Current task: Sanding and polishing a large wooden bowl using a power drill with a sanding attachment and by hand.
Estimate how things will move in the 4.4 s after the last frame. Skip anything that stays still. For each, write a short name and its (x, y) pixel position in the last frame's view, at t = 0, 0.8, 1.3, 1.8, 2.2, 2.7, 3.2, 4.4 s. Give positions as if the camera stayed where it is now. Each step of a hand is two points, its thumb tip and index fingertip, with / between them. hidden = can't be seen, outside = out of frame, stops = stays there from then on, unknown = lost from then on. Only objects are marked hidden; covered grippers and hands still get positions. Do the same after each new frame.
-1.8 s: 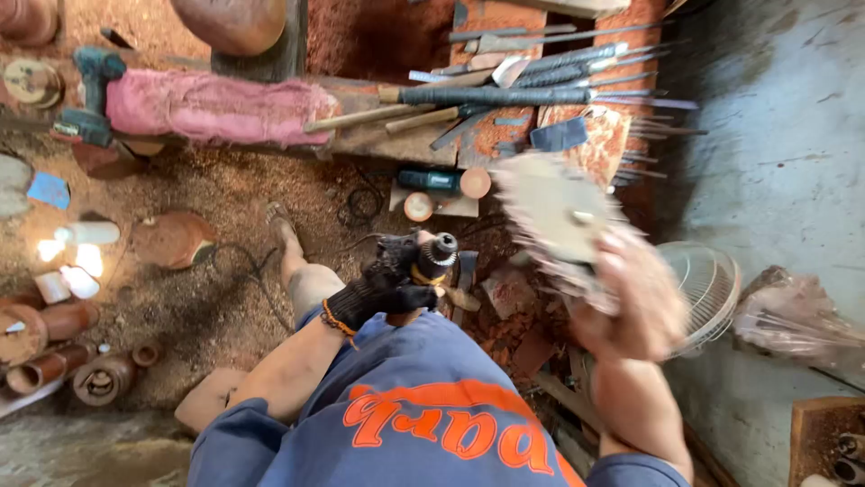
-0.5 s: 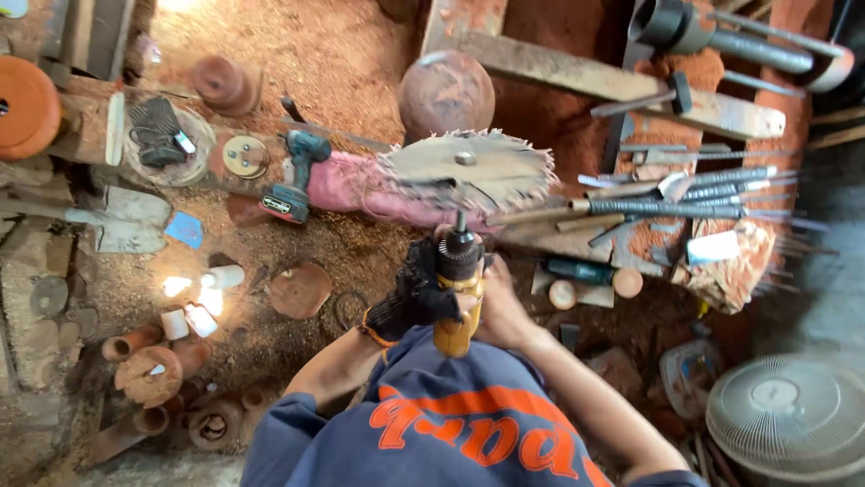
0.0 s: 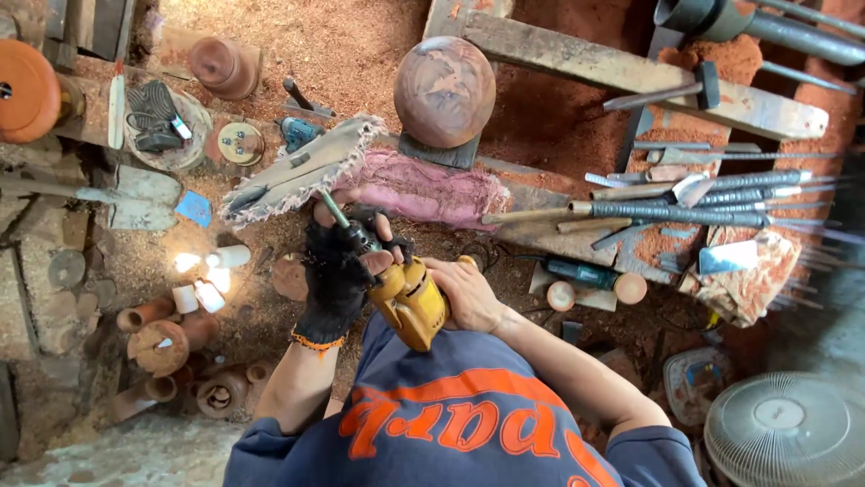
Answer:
yellow corded power drill: (403, 295) (341, 187) (371, 173) (374, 141) (373, 125) (361, 113) (359, 113) (369, 118)
round sanding disc with shaft: (304, 169) (293, 63) (375, 74) (382, 49) (390, 46) (371, 48) hidden (379, 61)
left hand: (383, 263)/(354, 195) (331, 138)/(335, 129) (379, 145)/(380, 147) (384, 116)/(387, 119) (382, 106)/(390, 113) (369, 96)/(377, 104) (368, 106)/(375, 112) (378, 100)/(384, 107)
right hand: (425, 313)/(422, 276) (363, 218)/(365, 161) (382, 200)/(388, 154) (390, 167)/(390, 120) (386, 153)/(386, 104) (376, 137)/(374, 89) (368, 138)/(369, 91) (385, 142)/(390, 131)

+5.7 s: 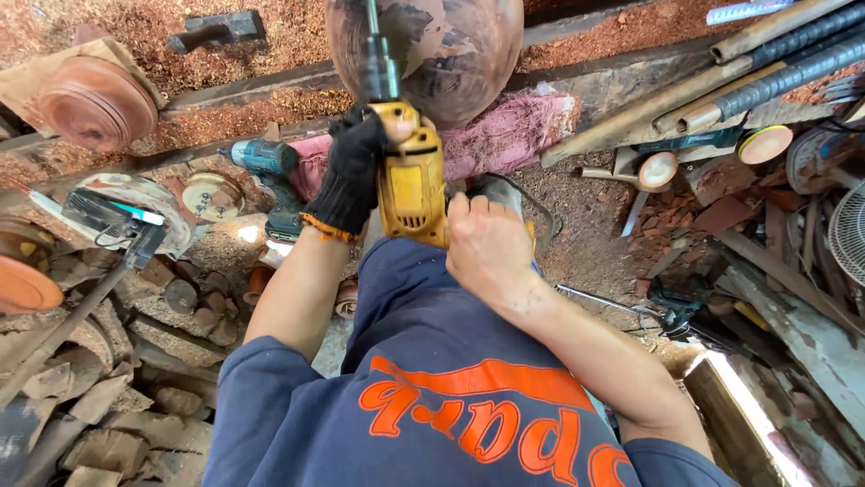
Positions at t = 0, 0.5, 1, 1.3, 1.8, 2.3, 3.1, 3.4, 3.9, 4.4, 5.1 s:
yellow corded power drill: (408, 169) (411, 163) (410, 161) (398, 161) (402, 146) (421, 158) (505, 198) (514, 153) (534, 158) (573, 240) (466, 146)
left hand: (404, 130)/(416, 124) (407, 123)/(421, 114) (403, 116)/(417, 107) (393, 113)/(406, 106) (393, 98)/(401, 86) (429, 126)/(439, 121) (492, 152)/(499, 138) (505, 124)/(512, 110) (532, 132)/(528, 117) (572, 208)/(569, 198) (457, 104)/(455, 97)
right hand: (463, 241)/(465, 224) (461, 230)/(466, 214) (463, 224)/(467, 215) (454, 224)/(455, 211) (453, 221)/(454, 204) (461, 234)/(467, 223) (547, 251)/(553, 244) (568, 211)/(578, 205) (593, 212)/(596, 199) (613, 274)/(617, 263) (536, 190)/(533, 174)

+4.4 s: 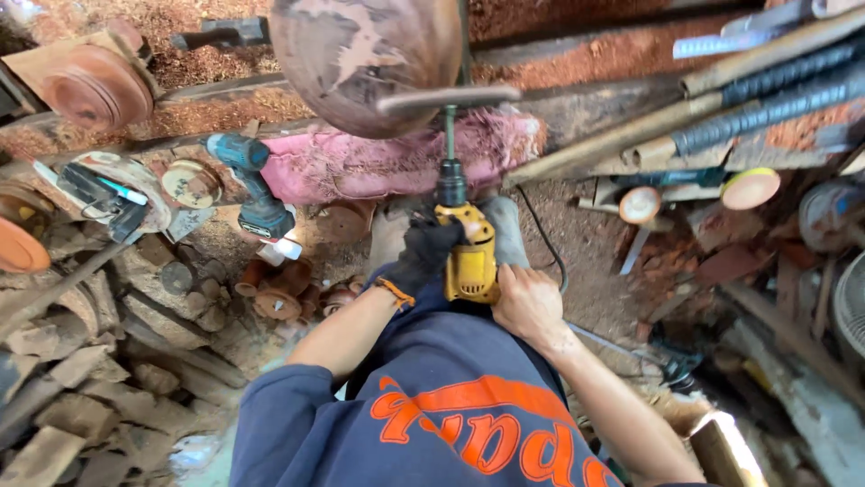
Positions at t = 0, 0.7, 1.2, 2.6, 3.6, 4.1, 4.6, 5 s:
yellow corded power drill: (466, 250) (331, 142) (302, 136) (329, 244) (367, 217) (380, 239) (332, 228) (324, 227)
round sanding disc with shaft: (449, 99) hidden hidden (334, 93) (366, 96) (382, 98) (348, 106) (323, 112)
left hand: (470, 218)/(469, 207) (317, 100)/(322, 94) (294, 104)/(305, 96) (341, 216)/(344, 194) (383, 192)/(378, 162) (388, 224)/(383, 199) (325, 213)/(324, 186) (311, 209)/(323, 188)
right hand: (503, 290)/(507, 280) (403, 192)/(399, 176) (348, 200)/(354, 191) (358, 285)/(360, 277) (401, 255)/(403, 247) (401, 275)/(408, 265) (375, 267)/(376, 257) (370, 268)/(368, 257)

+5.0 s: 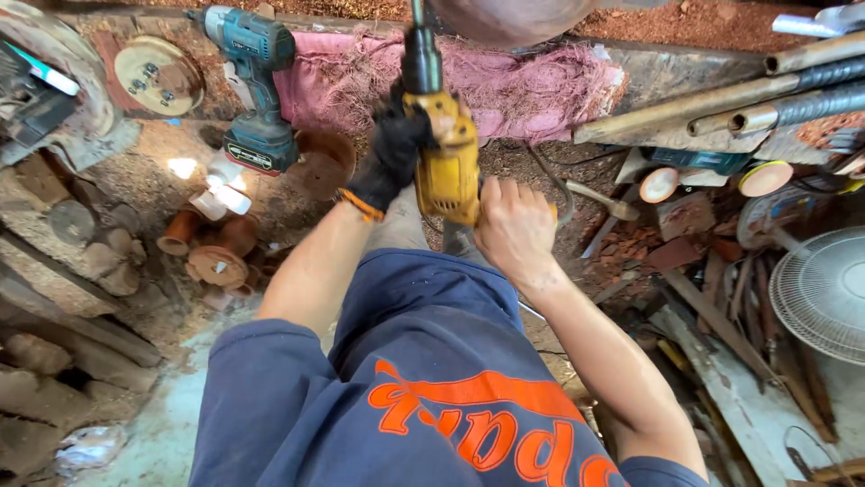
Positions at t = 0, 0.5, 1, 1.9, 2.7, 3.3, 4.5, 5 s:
yellow corded power drill: (446, 156) (453, 190) (450, 171) (444, 190) (467, 159) (468, 173) (463, 62) (502, 76)
round sanding disc with shaft: (490, 4) (444, 3) (450, 8) (460, 16) outside outside hidden hidden
left hand: (447, 126)/(455, 105) (458, 158)/(463, 131) (463, 157)/(462, 125) (461, 167)/(462, 140) (498, 126)/(497, 103) (515, 132)/(509, 115) (486, 13)/(492, 3) (538, 11)/(542, 6)
right hand: (490, 214)/(494, 201) (488, 231)/(492, 219) (474, 233)/(486, 211) (469, 238)/(475, 221) (483, 229)/(494, 216) (470, 229)/(492, 230) (478, 173)/(490, 164) (505, 182)/(517, 172)

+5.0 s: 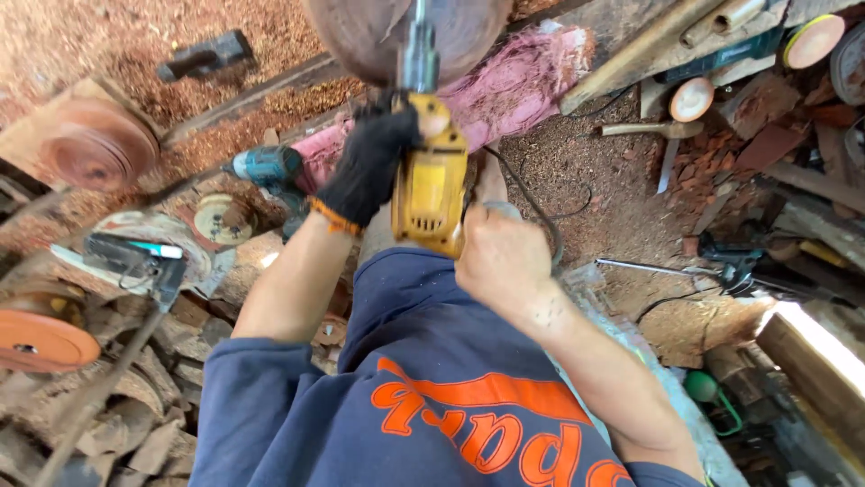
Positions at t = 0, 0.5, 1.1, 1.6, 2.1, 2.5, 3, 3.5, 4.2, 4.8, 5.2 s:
yellow corded power drill: (430, 172) (432, 157) (435, 161) (464, 213) (402, 135) (446, 167) (414, 137) (398, 218) (332, 196) (318, 157) (331, 184)
round sanding disc with shaft: hidden hidden hidden (471, 6) hidden hidden hidden (371, 21) outside (230, 6) (222, 12)
left hand: (429, 121)/(434, 110) (437, 116)/(441, 103) (443, 117)/(449, 106) (466, 174)/(469, 163) (397, 92)/(401, 78) (448, 124)/(455, 115) (409, 92)/(415, 82) (401, 169)/(411, 167) (323, 153)/(333, 143) (299, 106)/(317, 104) (315, 143)/(331, 131)
right hand: (473, 241)/(480, 230) (480, 237)/(486, 225) (481, 234)/(485, 221) (497, 267)/(504, 260) (467, 214)/(470, 202) (499, 238)/(502, 226) (469, 219)/(473, 208) (437, 270)/(446, 260) (388, 249)/(390, 240) (365, 224)/(370, 211) (379, 226)/(376, 214)

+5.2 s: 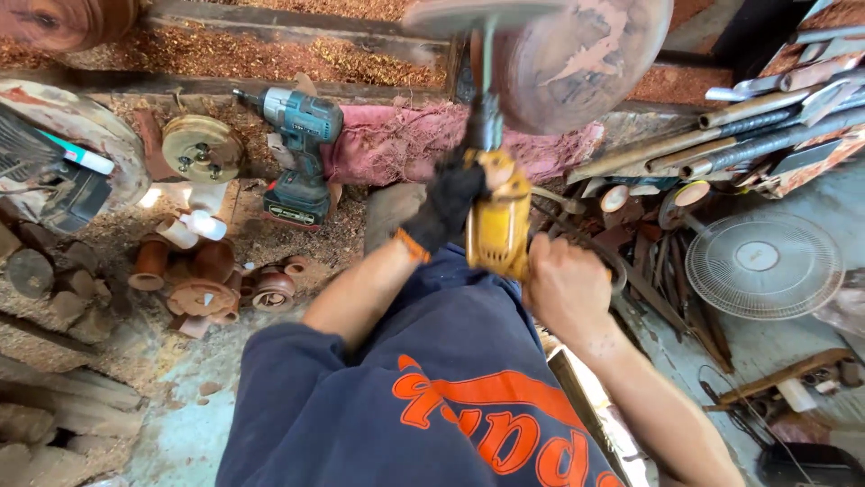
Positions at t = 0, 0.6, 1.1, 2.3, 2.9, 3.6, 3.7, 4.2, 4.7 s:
yellow corded power drill: (497, 212) (474, 218) (501, 193) (627, 251) (665, 242) (665, 242) (660, 232) (668, 226) (648, 245)
round sanding disc with shaft: (487, 15) (472, 16) outside (630, 114) (687, 97) (693, 97) (693, 90) (681, 95) (670, 101)
left hand: (507, 174)/(511, 164) (490, 160)/(493, 157) (517, 142)/(521, 140) (621, 217)/(612, 205) (671, 205)/(664, 198) (683, 206)/(673, 191) (680, 205)/(669, 194) (698, 198)/(686, 196) (662, 210)/(654, 205)
right hand: (540, 268)/(549, 259) (522, 270)/(530, 262) (541, 259)/(550, 248) (661, 272)/(662, 264) (685, 276)/(687, 264) (671, 277)/(675, 267) (665, 276)/(669, 266) (661, 265)/(672, 255) (659, 271)/(666, 264)

